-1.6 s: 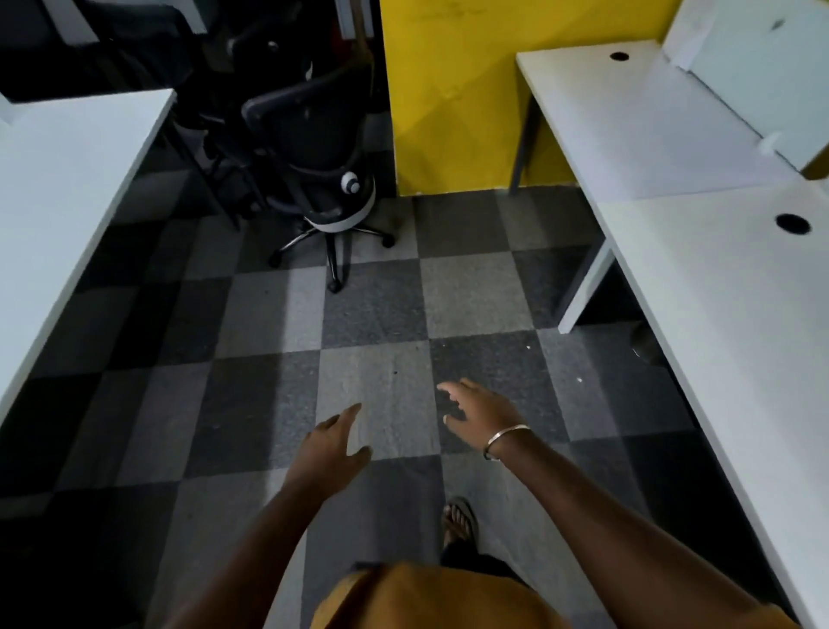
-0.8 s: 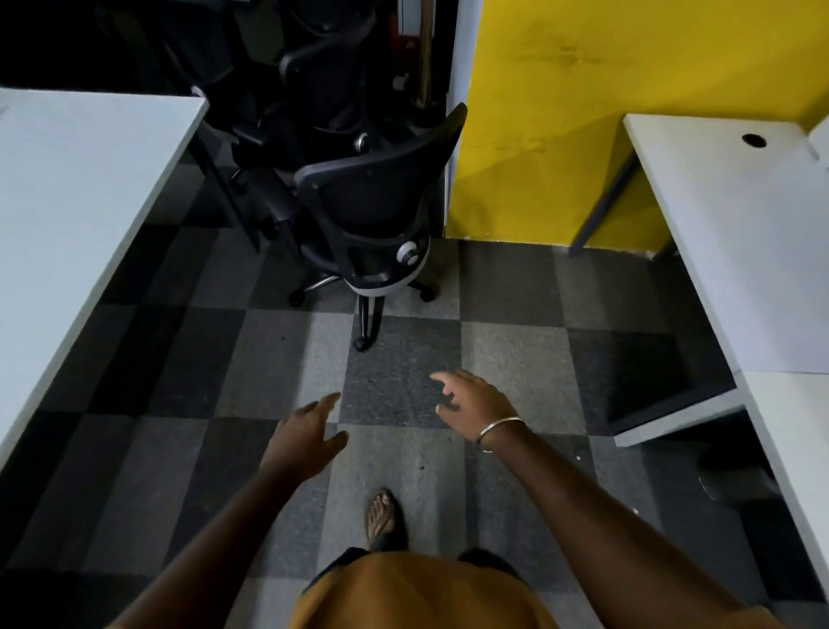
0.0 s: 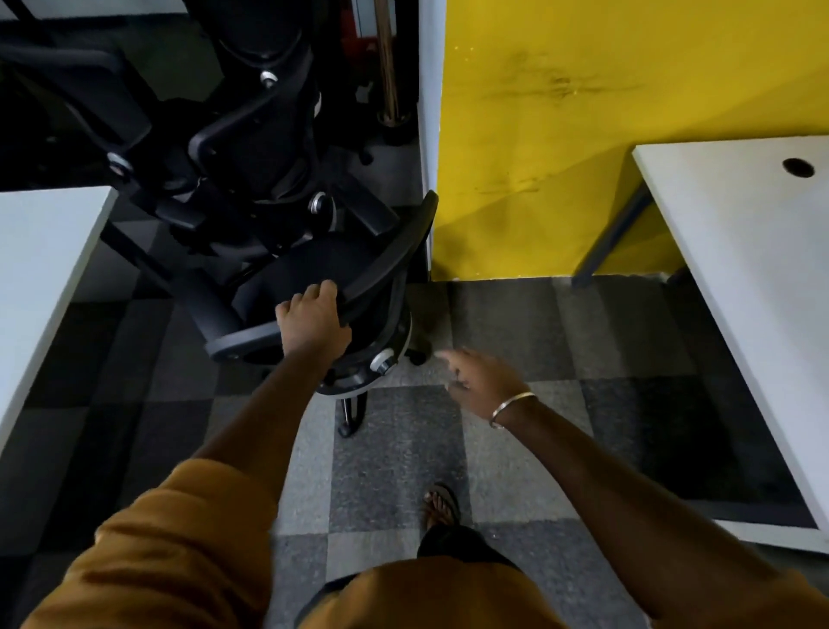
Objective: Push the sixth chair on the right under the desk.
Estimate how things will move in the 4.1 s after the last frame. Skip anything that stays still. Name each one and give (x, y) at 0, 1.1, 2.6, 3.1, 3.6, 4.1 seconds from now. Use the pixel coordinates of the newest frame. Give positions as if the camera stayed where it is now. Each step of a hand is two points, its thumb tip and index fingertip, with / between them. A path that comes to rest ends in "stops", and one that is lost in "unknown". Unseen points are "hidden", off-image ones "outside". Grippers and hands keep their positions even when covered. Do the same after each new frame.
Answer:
black office chair: (324, 305) (344, 401) outside outside outside outside
left hand: (345, 327)/(331, 298) (281, 519)/(273, 496) outside outside outside unknown
right hand: (450, 383)/(439, 354) (386, 507)/(397, 462) outside outside outside unknown

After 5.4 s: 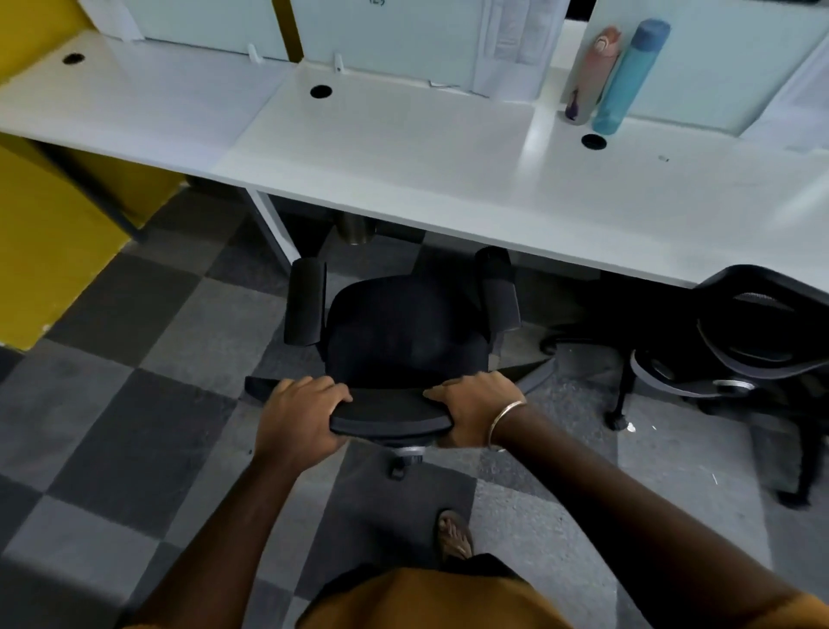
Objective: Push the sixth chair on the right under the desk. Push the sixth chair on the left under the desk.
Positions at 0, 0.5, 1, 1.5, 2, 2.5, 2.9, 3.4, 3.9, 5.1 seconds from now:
black office chair: (404, 363) (372, 358) (335, 367) (327, 351) (327, 283) (325, 253) (327, 251) (321, 254) stops
left hand: (348, 430)/(345, 409) (265, 398)/(268, 389) (205, 418)/(204, 414) (210, 392)/(208, 384) (220, 280)/(221, 273) (235, 226)/(233, 216) (232, 229)/(235, 217) (221, 250)/(238, 222) (224, 315)/(235, 258) outside
right hand: (430, 440)/(423, 393) (321, 437)/(353, 403) (276, 451)/(308, 411) (266, 416)/(316, 386) (262, 301)/(309, 288) (277, 243)/(316, 233) (274, 245)/(312, 231) (276, 262)/(289, 229) (272, 296)/(280, 258) outside

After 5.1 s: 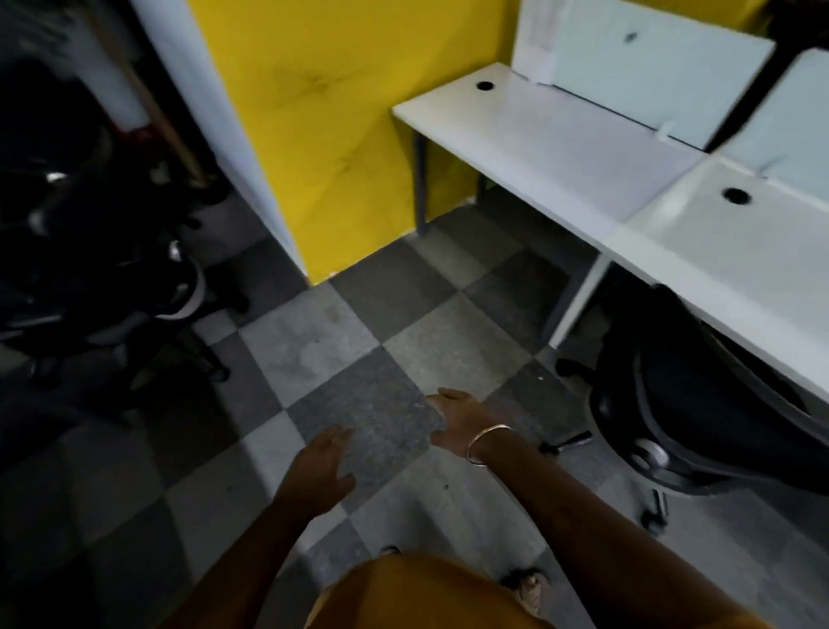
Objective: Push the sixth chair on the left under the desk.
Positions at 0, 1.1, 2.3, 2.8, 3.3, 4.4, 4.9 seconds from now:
black office chair: (110, 272) (110, 272) (108, 257) (151, 292) (168, 317) (248, 389) (285, 438)
left hand: (356, 475)/(344, 434) (170, 337)/(151, 318) (65, 224)/(63, 218) (122, 266)/(116, 251) (115, 323)/(113, 309) (268, 410)/(247, 398) (303, 507)/(278, 494)
right hand: (431, 435)/(427, 393) (214, 295)/(208, 275) (120, 192)/(94, 176) (179, 208)/(160, 199) (196, 256)/(185, 239) (302, 357)/(288, 333) (346, 454)/(334, 419)

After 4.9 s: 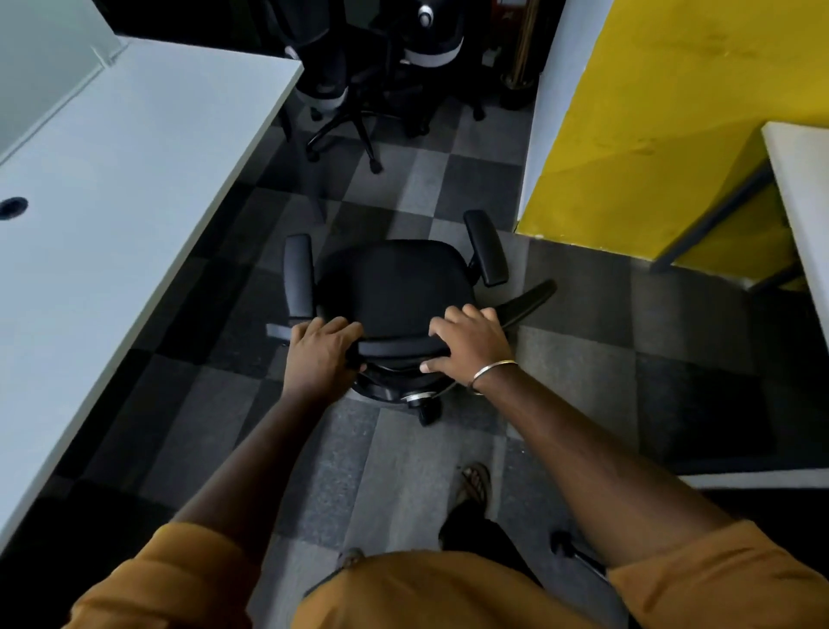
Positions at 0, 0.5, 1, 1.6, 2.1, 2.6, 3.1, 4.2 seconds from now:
black office chair: (395, 318) (299, 484) outside outside outside outside outside outside
left hand: (363, 369)/(358, 344) (236, 512)/(235, 493) outside outside outside outside outside outside
right hand: (420, 368)/(435, 338) (322, 559)/(335, 502) outside outside outside outside outside outside

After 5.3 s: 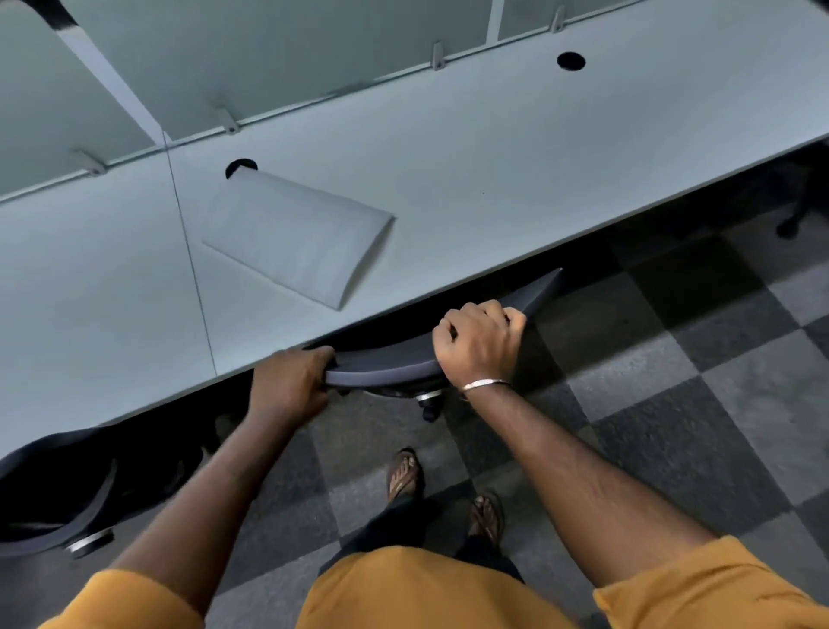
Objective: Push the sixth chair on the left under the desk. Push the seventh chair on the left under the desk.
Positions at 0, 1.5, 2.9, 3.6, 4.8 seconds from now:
black office chair: (402, 350) (383, 374) (378, 359) (378, 359) hidden
left hand: (329, 390)/(323, 368) (282, 428)/(284, 412) (402, 421)/(409, 354) (639, 478)/(653, 422) outside
right hand: (452, 327)/(457, 341) (413, 333)/(428, 353) (463, 399)/(467, 341) (683, 514)/(718, 477) outside

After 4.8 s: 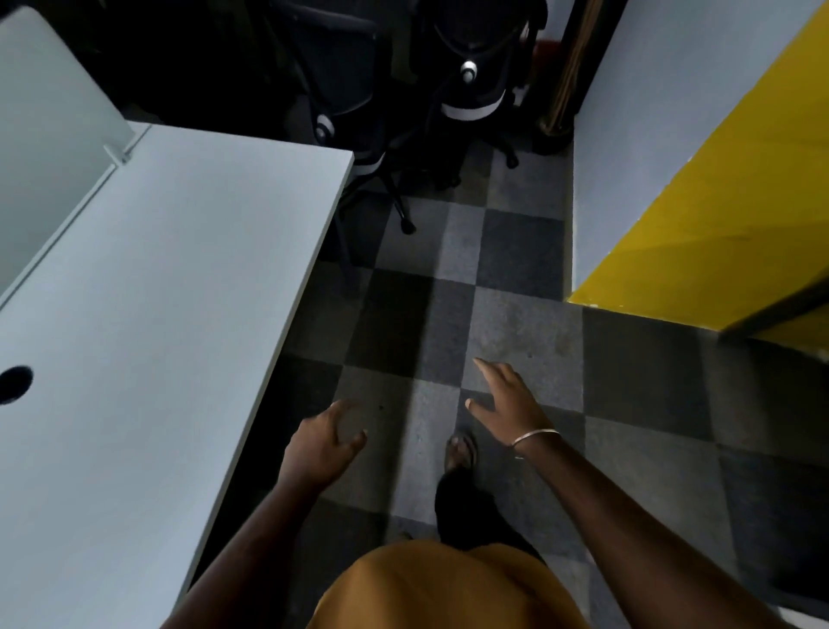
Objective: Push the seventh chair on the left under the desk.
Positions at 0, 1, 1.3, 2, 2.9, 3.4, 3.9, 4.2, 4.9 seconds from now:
black office chair: (356, 104) (356, 104) (354, 119) (375, 138) (432, 176) (451, 204) (467, 243) (469, 265) (481, 344)
left hand: (365, 433)/(357, 403) (377, 139)/(371, 144) (359, 108)/(355, 107) (350, 77)/(328, 35) (434, 90)/(430, 89) (435, 129)/(438, 119) (441, 186)/(449, 171) (443, 231)/(457, 217) (456, 392)/(476, 367)
right hand: (469, 403)/(477, 360) (401, 84)/(399, 62) (356, 18)/outside (427, 45)/(425, 39) (519, 88)/(510, 80) (527, 152)/(526, 133) (548, 217)/(546, 192) (568, 260)/(562, 235) (622, 432)/(613, 398)

